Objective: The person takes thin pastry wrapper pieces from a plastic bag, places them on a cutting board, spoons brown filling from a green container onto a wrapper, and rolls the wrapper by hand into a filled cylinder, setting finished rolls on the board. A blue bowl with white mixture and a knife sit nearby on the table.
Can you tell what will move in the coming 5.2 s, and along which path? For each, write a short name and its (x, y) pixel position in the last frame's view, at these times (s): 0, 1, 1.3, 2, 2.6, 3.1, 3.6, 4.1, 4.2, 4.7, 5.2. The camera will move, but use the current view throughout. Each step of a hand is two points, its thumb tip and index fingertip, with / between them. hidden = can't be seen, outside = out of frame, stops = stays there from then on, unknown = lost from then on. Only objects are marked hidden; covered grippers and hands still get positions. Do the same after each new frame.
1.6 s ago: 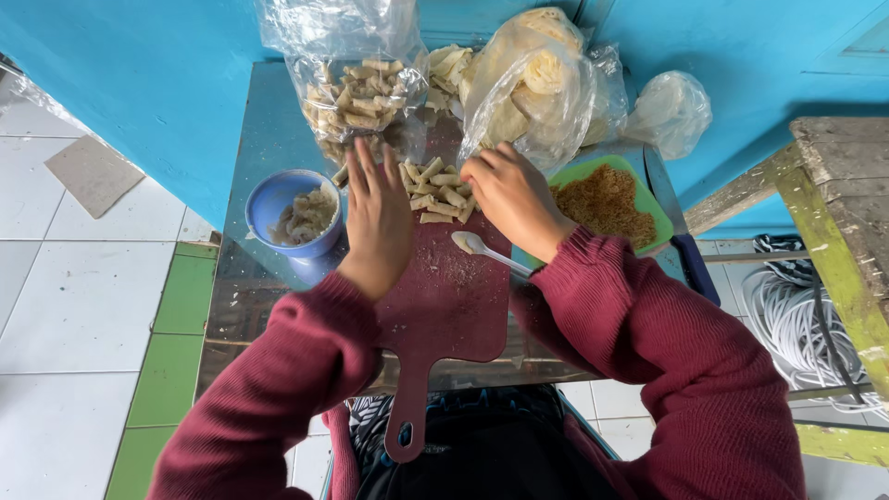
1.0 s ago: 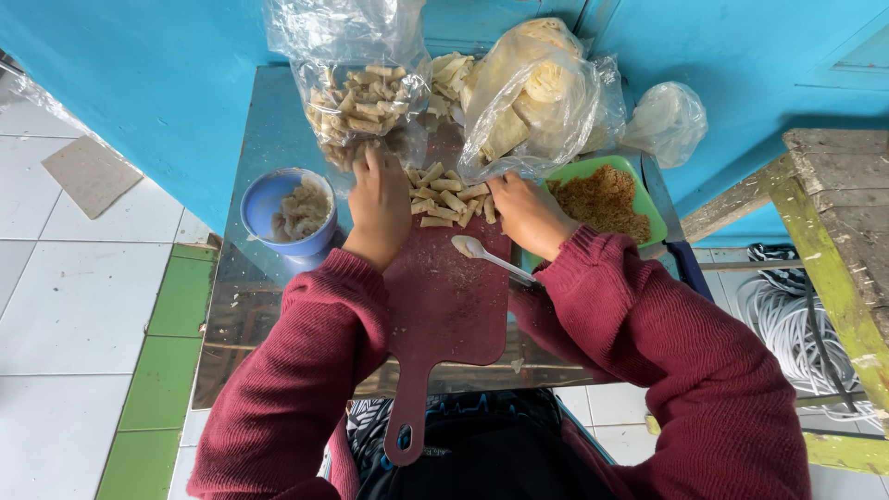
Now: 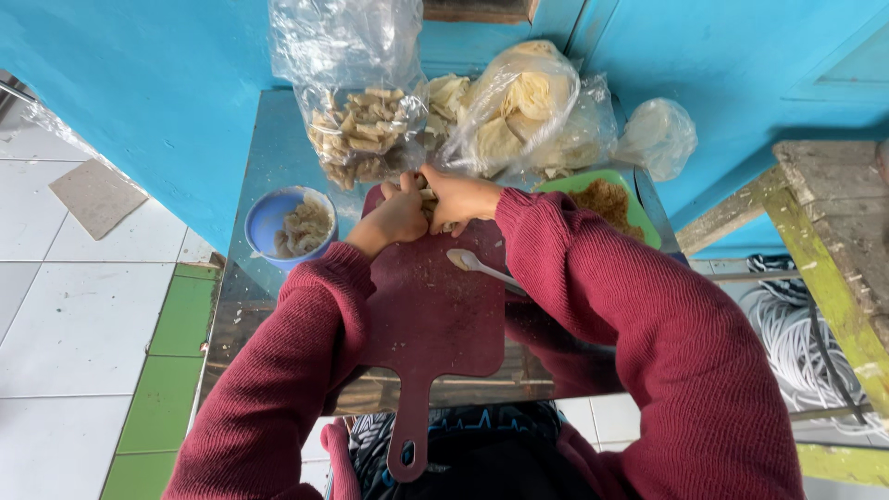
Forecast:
pile of small pastry rolls: (426, 200) (358, 19) hidden hidden hidden hidden hidden hidden hidden hidden hidden
maroon cutting board: (433, 292) (433, 292) (433, 292) (423, 251) (451, 268) (468, 280) stops
stack of pastry wrappers: hidden hidden hidden (486, 159) (534, 166) (458, 249) (455, 248) (456, 245) (457, 247) (456, 270) (432, 292)
left hand: (446, 221)/(442, 156) outside unknown
right hand: (411, 242)/(399, 175) (289, 19)/outside outside (485, 153)/(446, 131) (541, 180)/(561, 152) (475, 276)/(479, 250) (476, 269)/(472, 255) (473, 260)/(473, 255) (473, 259)/(472, 253) (489, 225)/(482, 226) (507, 222)/(498, 218)

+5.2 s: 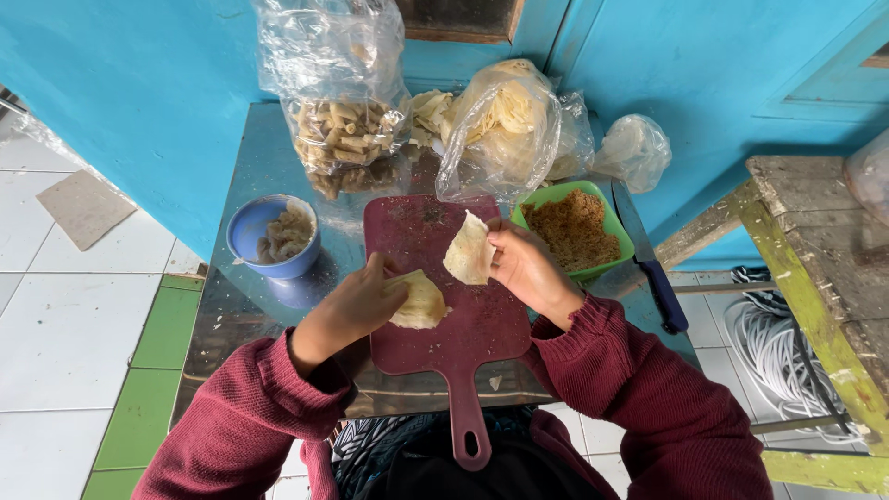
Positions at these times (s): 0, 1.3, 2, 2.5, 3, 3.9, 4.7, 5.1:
white plastic spoon: hidden (474, 274) (472, 276) (487, 249) (497, 253) stops
stack of pastry wrappers: (415, 300) (375, 290) stops
single pastry wrapper: (469, 250) (468, 300) (468, 303) (470, 300) (470, 299) (470, 299) (458, 299) (461, 297)
left hand: (405, 287)/(394, 274) (454, 334)/(463, 307) (454, 336)/(462, 309) (454, 335)/(463, 308) (451, 325)/(451, 308) (443, 312)/(431, 299) (446, 314)/(439, 307) (466, 316)/(442, 303)
right hand: (491, 231)/(482, 228) (495, 292)/(477, 276) (484, 296)/(476, 282) (501, 271)/(491, 258) (597, 229)/(581, 205) (568, 241)/(566, 235) (464, 312)/(462, 301) (469, 306)/(465, 300)

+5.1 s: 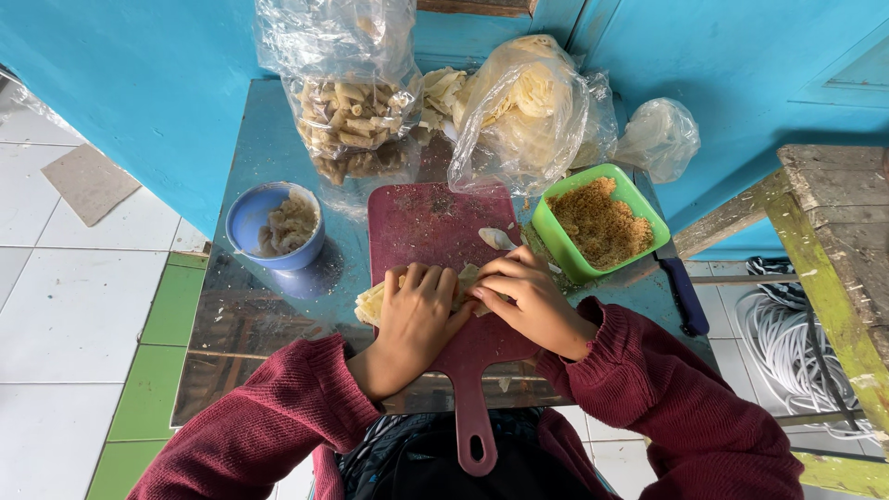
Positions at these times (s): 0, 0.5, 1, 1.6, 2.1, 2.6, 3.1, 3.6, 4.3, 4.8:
single pastry wrapper: (469, 287) (476, 292) (480, 290) (476, 287) (475, 286) (471, 279) (473, 280) (472, 276) stops
left hand: (474, 307)/(449, 293) (461, 294)/(452, 282) (472, 294)/(464, 286) (462, 322)/(476, 302) (462, 320)/(473, 300) (468, 304)/(465, 294) (467, 296)/(464, 289) (471, 293)/(462, 284) (468, 295)/(465, 282) (454, 293)/(464, 270)
right hand: (478, 297)/(473, 290) (485, 290)/(479, 285) (499, 294)/(508, 283) (492, 291)/(489, 282) (488, 298)/(487, 289) (486, 312)/(484, 298) (483, 298)/(484, 289) (483, 294)/(486, 284) (484, 294)/(481, 282) (483, 279)/(482, 270)

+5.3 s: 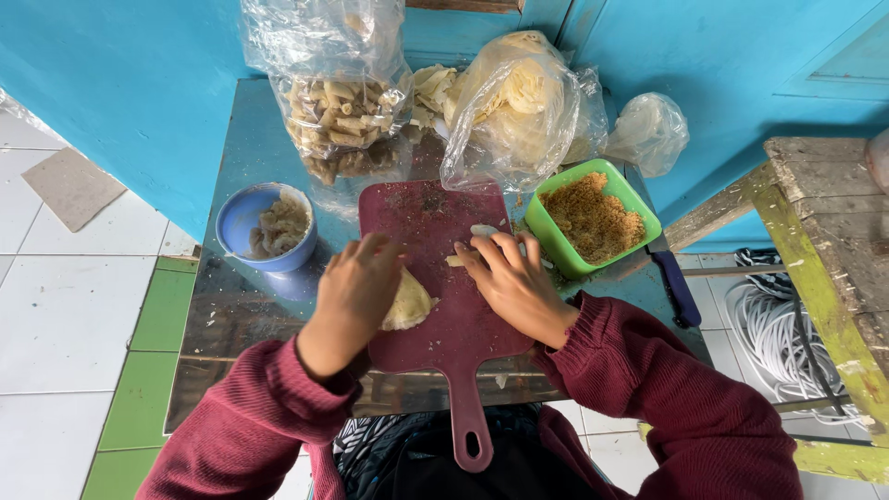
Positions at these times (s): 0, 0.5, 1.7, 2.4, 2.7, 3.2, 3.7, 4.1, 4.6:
stack of pastry wrappers: (404, 301) (403, 300) (404, 296) (403, 302) (404, 303) (395, 305) (381, 294) stops
single pastry wrapper: (457, 260) (457, 215) stops
single pastry wrapper: hidden hidden hidden hidden hidden (399, 277) (429, 279) (482, 272) (479, 282)
left hand: (402, 264)/(405, 252) (411, 306)/(406, 273) (415, 312)/(411, 298) (406, 298)/(406, 295) (408, 297)/(406, 288) (387, 261)/(383, 259) (421, 257)/(424, 246) (493, 317)/(463, 246) (456, 288)/(464, 276)
right hand: (478, 275)/(462, 249) (453, 254)/(441, 242) (430, 308)/(427, 301) (427, 316)/(424, 302) (422, 317)/(421, 299) (428, 325)/(410, 307) (457, 293)/(447, 245) (486, 266)/(486, 257) (501, 280)/(495, 267)

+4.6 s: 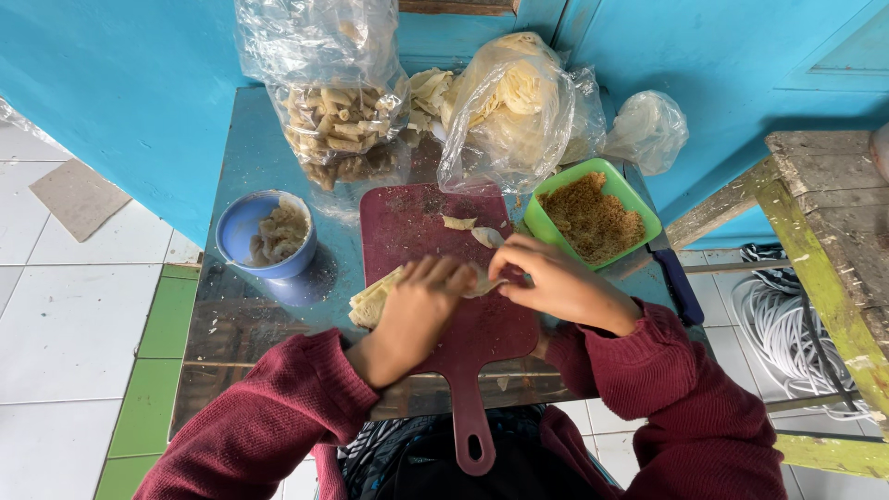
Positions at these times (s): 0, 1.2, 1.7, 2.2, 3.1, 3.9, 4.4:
white plastic spoon: (490, 239) (485, 270) (493, 255) stops
single pastry wrapper: (481, 283) (483, 298) (486, 299) (487, 299) (476, 301) (484, 302) (487, 298)
left hand: (458, 290)/(465, 278) (460, 331)/(478, 309) (457, 333)/(476, 311) (452, 319)/(459, 302) (453, 323)/(462, 300) (461, 325)/(476, 298) (461, 334)/(482, 309)
right hand: (502, 281)/(496, 268) (511, 287)/(492, 268) (513, 274)/(506, 264) (588, 247)/(589, 241) (481, 312)/(477, 302) (496, 303)/(495, 296) (512, 303)/(520, 293)

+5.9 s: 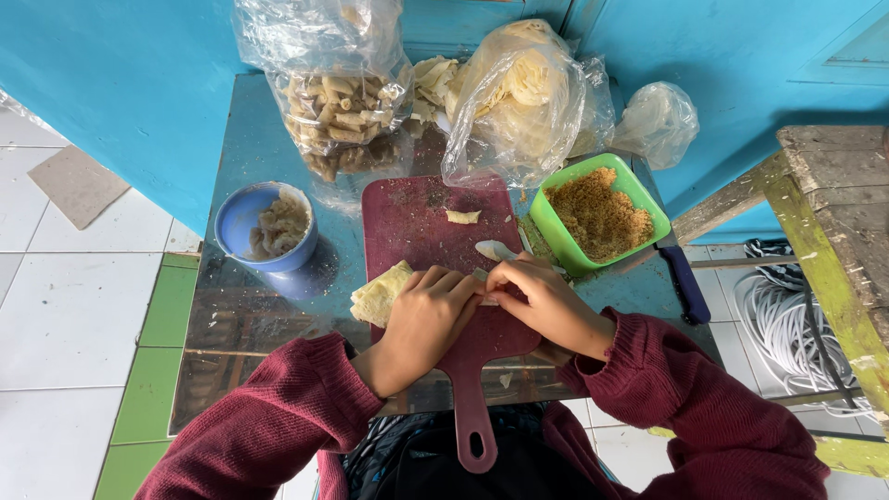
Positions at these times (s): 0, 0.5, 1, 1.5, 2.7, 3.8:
stack of pastry wrappers: (381, 293) (381, 293) (381, 293) (381, 293) (406, 298) (366, 296)
single pastry wrapper: (482, 285) (481, 281) (482, 282) (485, 278) (456, 210) (408, 214)
left hand: (477, 300)/(475, 292) (479, 306)/(473, 294) (471, 296)/(474, 280) (463, 291)/(471, 274) (399, 274)/(394, 262) (449, 286)/(442, 251)
right hand: (492, 299)/(494, 291) (492, 307)/(491, 296) (493, 298)/(489, 286) (493, 283)/(490, 273) (476, 223)/(475, 209) (468, 283)/(464, 272)

